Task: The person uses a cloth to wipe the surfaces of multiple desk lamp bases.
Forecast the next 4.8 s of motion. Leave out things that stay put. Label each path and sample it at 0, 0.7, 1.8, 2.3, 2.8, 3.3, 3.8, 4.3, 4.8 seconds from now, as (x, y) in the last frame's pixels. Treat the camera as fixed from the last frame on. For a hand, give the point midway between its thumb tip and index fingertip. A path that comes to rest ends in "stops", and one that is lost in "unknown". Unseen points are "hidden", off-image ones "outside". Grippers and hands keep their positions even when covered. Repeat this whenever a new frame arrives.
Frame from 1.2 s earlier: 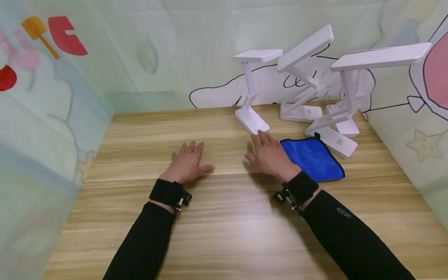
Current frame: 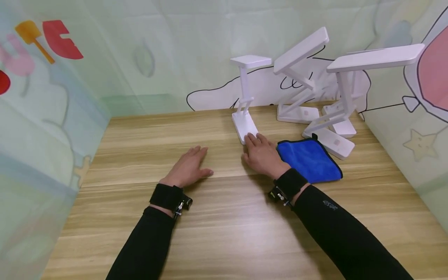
white folding desk lamp: (246, 99) (238, 110) (217, 125) (218, 127) stops
blue cloth with black trim: (309, 160) (309, 160) (309, 160) (309, 160) (309, 160) (292, 156) (276, 157) (270, 157) (274, 163)
left hand: (215, 159) (217, 159) (225, 161) (223, 163) (223, 163) (225, 163) (223, 160) (219, 149) (222, 149)
right hand: (249, 145) (238, 161) (241, 174) (278, 154) (300, 154) (286, 152) (280, 159) (275, 158) (279, 149)

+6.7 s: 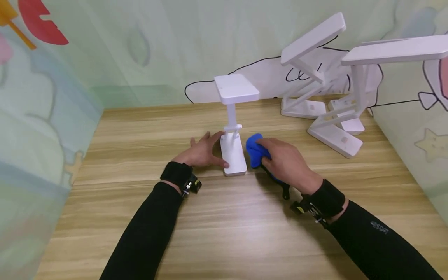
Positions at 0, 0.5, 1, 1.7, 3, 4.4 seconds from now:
blue cloth with black trim: (262, 156) (232, 151) (249, 152) (233, 153) (243, 151) (255, 147)
right hand: (264, 149) (229, 152) (246, 150) (232, 155) (242, 151) (245, 133)

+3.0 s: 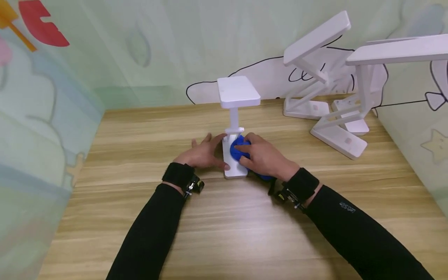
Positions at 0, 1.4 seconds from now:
blue cloth with black trim: (245, 152) (257, 148)
right hand: (244, 153) (248, 134)

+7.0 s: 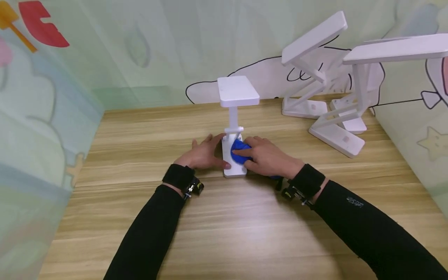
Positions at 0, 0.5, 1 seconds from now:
blue cloth with black trim: (244, 153) (258, 151) (259, 158)
right hand: (243, 157) (251, 138) (250, 146)

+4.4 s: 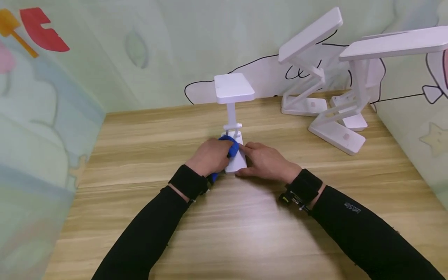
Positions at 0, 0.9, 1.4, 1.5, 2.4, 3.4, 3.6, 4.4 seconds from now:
blue cloth with black trim: (224, 152) (221, 132) (209, 144) (210, 147) (211, 163) (220, 156) (220, 166) (217, 175)
left hand: (234, 154) (230, 127) (224, 132) (223, 133) (224, 155) (229, 158) (230, 168) (228, 168)

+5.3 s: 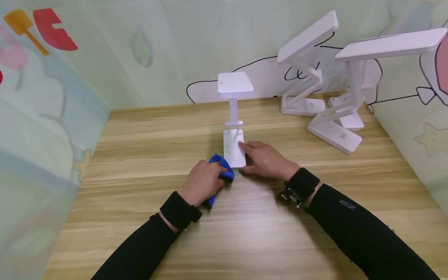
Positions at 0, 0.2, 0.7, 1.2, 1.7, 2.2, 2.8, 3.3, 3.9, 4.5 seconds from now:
white folding desk lamp: (234, 122) (234, 122) (234, 122) (234, 122) (234, 123) (234, 123) (234, 123) (234, 122) (221, 120) (187, 113)
blue cloth with black trim: (218, 174) (206, 164) (233, 165) (217, 177) (222, 165) (247, 164) (267, 157) (264, 160) stops
left hand: (228, 177) (219, 165) (242, 173) (226, 180) (228, 151) (250, 156) (236, 158) (250, 159) (238, 157) (210, 149)
right hand: (245, 156) (245, 156) (245, 156) (245, 156) (247, 155) (253, 157) (275, 154) (266, 159) stops

